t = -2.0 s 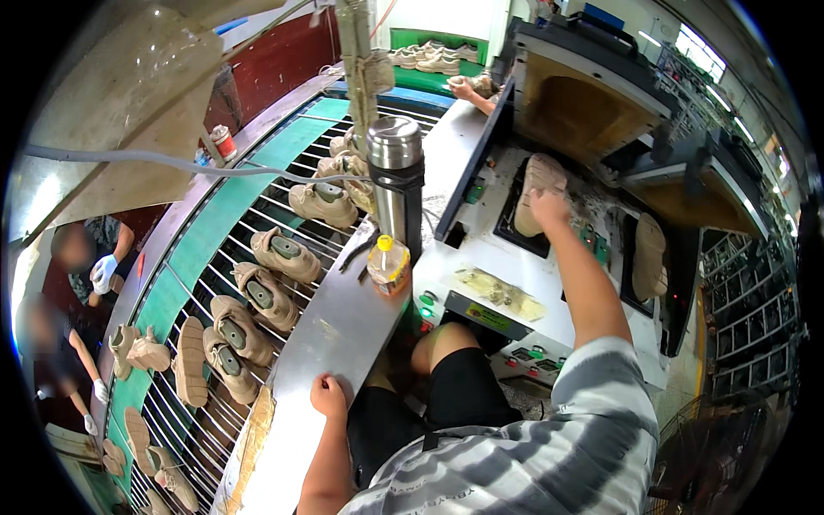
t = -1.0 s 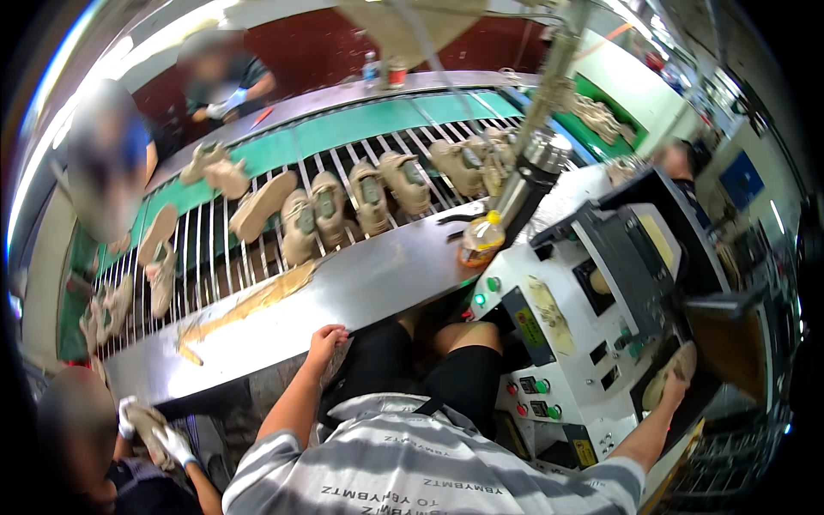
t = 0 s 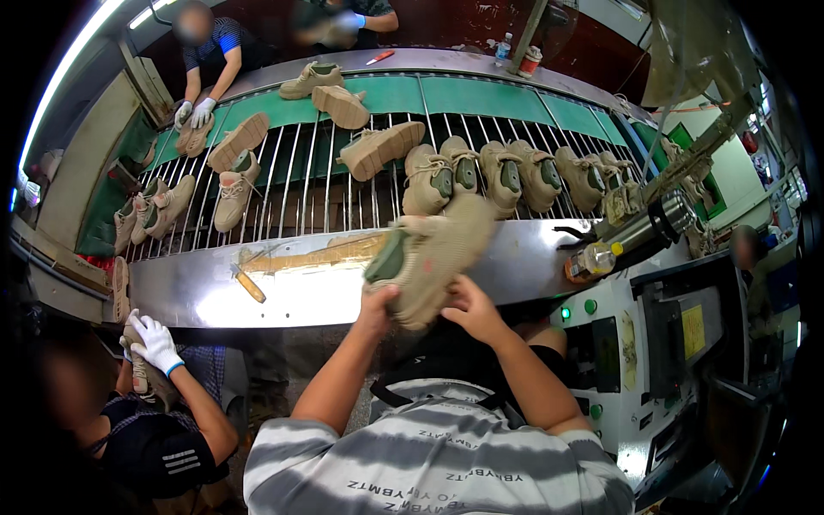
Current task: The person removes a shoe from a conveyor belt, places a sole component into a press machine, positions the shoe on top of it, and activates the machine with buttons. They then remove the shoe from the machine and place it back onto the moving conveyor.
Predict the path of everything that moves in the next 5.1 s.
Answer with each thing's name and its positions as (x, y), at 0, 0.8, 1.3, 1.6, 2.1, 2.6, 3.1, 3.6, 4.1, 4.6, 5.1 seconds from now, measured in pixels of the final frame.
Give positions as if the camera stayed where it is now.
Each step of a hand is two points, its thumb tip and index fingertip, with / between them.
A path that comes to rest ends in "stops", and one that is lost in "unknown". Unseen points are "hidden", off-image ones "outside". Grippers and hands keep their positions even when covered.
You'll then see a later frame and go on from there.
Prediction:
beige sneaker on green last: (431, 260) (344, 250) (344, 250) (344, 250) (347, 243) (376, 177) (400, 184) stops
beige sneaker on green last: (381, 149) (376, 147) (373, 149) (406, 193) (541, 380) (542, 378) (545, 385) (548, 406) (659, 470) (683, 441) (685, 440)
left hand: (395, 288)/(402, 268) (298, 256)/(294, 269) (299, 255)/(294, 268) (292, 247)/(290, 260) (345, 285)/(316, 267) (374, 193)/(349, 187) (539, 364)/(532, 370) (544, 372)/(533, 377) (530, 391)/(514, 395) (531, 391)/(517, 398) (551, 427)/(544, 424)
right hand: (444, 311)/(447, 279) (369, 164)/(397, 170) (388, 144)/(382, 152) (442, 203)/(416, 202) (557, 407)/(530, 392) (551, 400)/(530, 386) (551, 407)/(534, 388) (544, 426)/(536, 405) (631, 497)/(650, 481) (681, 435)/(689, 438) (598, 512)/outside

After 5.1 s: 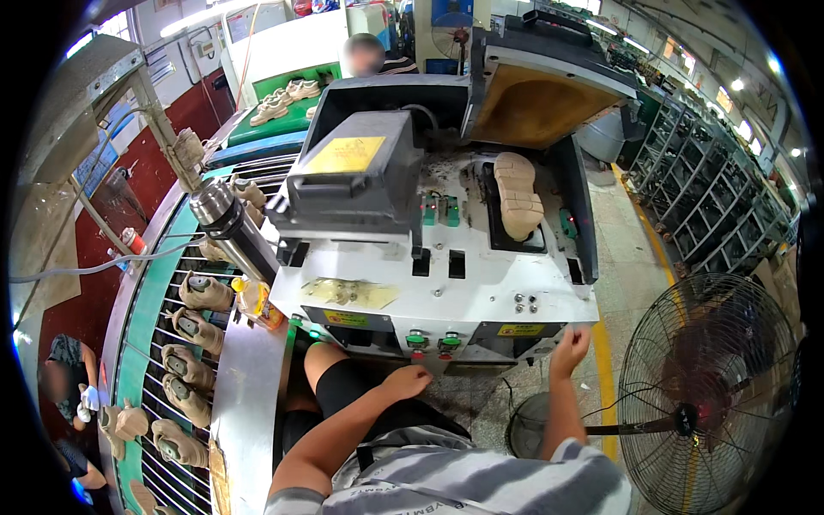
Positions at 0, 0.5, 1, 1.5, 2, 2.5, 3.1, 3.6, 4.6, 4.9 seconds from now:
beige sneaker on green last: hidden (363, 193) (375, 187) (383, 179) (210, 415) (228, 507) (178, 466) (179, 456) stops
beige sneaker on green last: (131, 422) (131, 422) (131, 422) (131, 422) (131, 422) (131, 422) (131, 422) (125, 413) (145, 412) (175, 451)
left hand: (428, 378)/(426, 380) (364, 365)/(370, 366) (268, 447)/(270, 450) (268, 438)/(271, 440) (234, 479)/(222, 459) outside (196, 469)/(192, 483) (131, 397)/(127, 398) (141, 419)/(147, 423) (182, 490)/(185, 475)
right hand: (569, 327)/(571, 339) (445, 385)/(447, 375) (353, 185)/(374, 161) (364, 217)/(400, 191) (241, 435)/(231, 421) (241, 397)/(235, 390) (236, 375)/(238, 372) (232, 380)/(233, 376) stops

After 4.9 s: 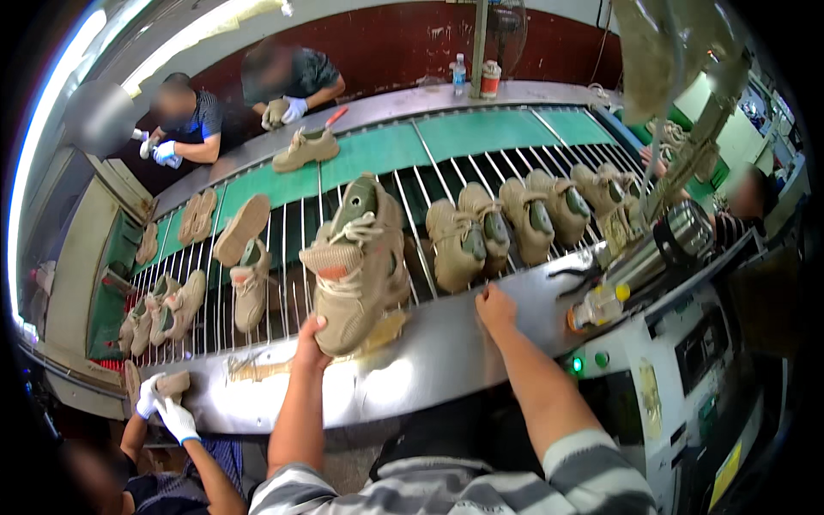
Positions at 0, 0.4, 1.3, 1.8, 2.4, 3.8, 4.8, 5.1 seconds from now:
beige sneaker on green last: (350, 267) (464, 426) (545, 469) (550, 467) (534, 466) (716, 352) (696, 341) (696, 341)
left hand: (320, 319)/(337, 303) (396, 453)/(425, 428) (540, 475)/(559, 445) (532, 478)/(548, 477) (534, 464)/(537, 456) (457, 372)/(456, 376) (520, 397)/(523, 391) (430, 389)/(432, 383)
right hand: (481, 296)/(487, 296) (521, 371)/(505, 368) (570, 473)/(547, 458) (544, 481)/(556, 458) (560, 469)/(534, 457) (731, 334)/(747, 338) (722, 447)/(735, 448) (723, 450)/(728, 463)

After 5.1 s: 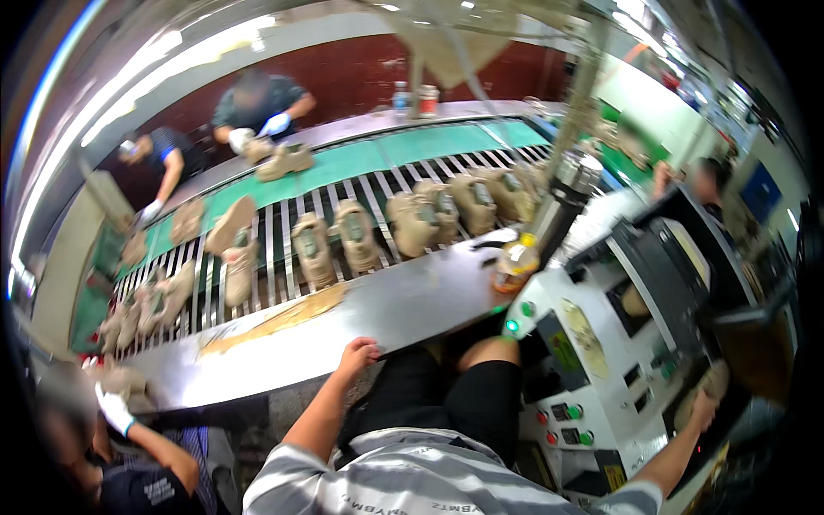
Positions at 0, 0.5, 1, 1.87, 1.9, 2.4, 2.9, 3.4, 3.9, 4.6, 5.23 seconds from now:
beige sneaker on green last: (704, 394) (677, 433) (331, 304) (281, 254) (281, 254) (295, 258) stops
beige sneaker on green last: hidden (175, 261) (175, 261) (175, 261) (175, 261) (175, 261) (199, 289) (209, 273) (229, 318) (607, 372) (717, 394)
left hand: (372, 346)/(375, 342) (464, 387)/(472, 376) (290, 334)/(298, 312) (288, 273)/(271, 266) (290, 275)/(271, 266) (287, 302)/(274, 293) (196, 309)/(187, 330) (209, 287)/(204, 287) (218, 362)/(224, 354) (507, 383)/(521, 340) (587, 512)/(570, 504)
right hand: (703, 390)/(715, 404) (648, 412)/(658, 410) (370, 373)/(361, 345) (344, 308)/(348, 307) (344, 308)/(348, 307) (342, 305)/(346, 305) (338, 308)/(342, 308) (338, 309)/(343, 309) (330, 308)/(337, 308) (579, 408)/(593, 374) (720, 392)/(741, 386)

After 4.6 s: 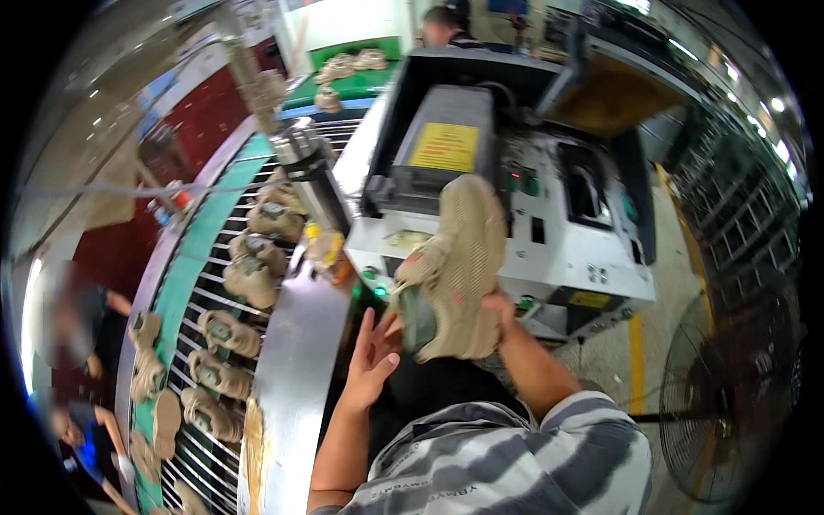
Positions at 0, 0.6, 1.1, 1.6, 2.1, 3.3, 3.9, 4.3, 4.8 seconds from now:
beige sneaker on green last: hidden hidden hidden (496, 147) (496, 147) (465, 172) (232, 484) (225, 455) (211, 422)
beige sneaker on green last: (455, 270) (603, 162) (589, 177) stops
left hand: (397, 355)/(377, 310) (490, 478)/(480, 467) (540, 434)/(543, 428) (526, 337)/(527, 327) (464, 337)/(463, 335) (319, 410)/(321, 409) (259, 500)/(250, 498) (245, 463)/(230, 476) (190, 409)/(180, 424)
right hand: (483, 304)/(469, 265) (604, 159)/(619, 136) (584, 171)/(598, 159) (633, 304)/(632, 311) (532, 347)/(535, 346) (453, 183)/(479, 166) (264, 431)/(257, 422) (266, 366)/(272, 362) (268, 367)/(275, 365)

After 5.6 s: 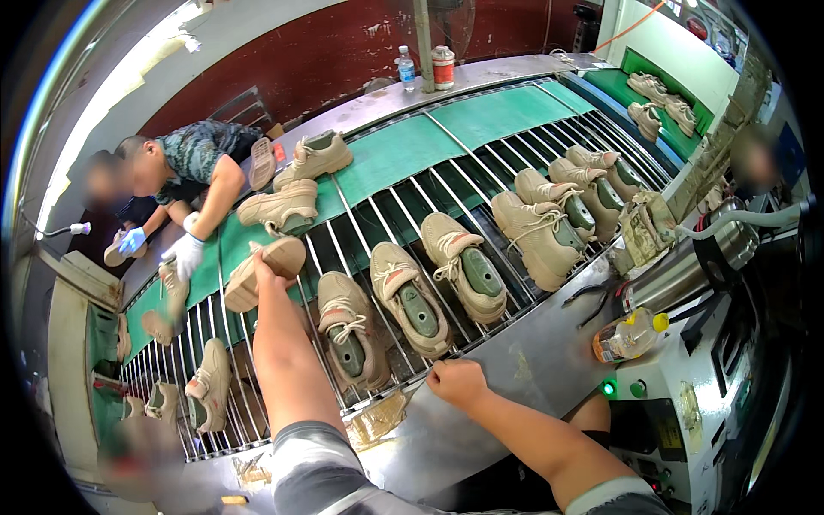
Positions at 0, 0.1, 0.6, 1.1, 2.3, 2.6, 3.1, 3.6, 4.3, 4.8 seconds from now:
beige sneaker on green last: (761, 430) (761, 430) (761, 430) (761, 430) (761, 430) (761, 430) (761, 430) (757, 425) (746, 465) (369, 498)
beige sneaker on green last: (264, 273) (264, 259) (407, 435) (533, 511) (745, 325) (734, 323) (728, 321) (728, 321) hidden hidden
left hand: (255, 250)/(266, 265) (245, 249)/(263, 247) (371, 469)/(438, 451) (480, 498)/(500, 471) (475, 440)/(475, 441) (472, 441)/(473, 443) (590, 410)/(589, 386) (485, 437)/(488, 429) (540, 496)/(543, 481) outside/(339, 503)
right hand: (432, 374)/(441, 377) (431, 374)/(440, 377) (459, 369)/(443, 370) (607, 487)/(582, 474) (751, 310)/(765, 309) (741, 312)/(756, 314) (735, 409)/(743, 397) (757, 423)/(769, 419) (732, 466)/(739, 467) outside

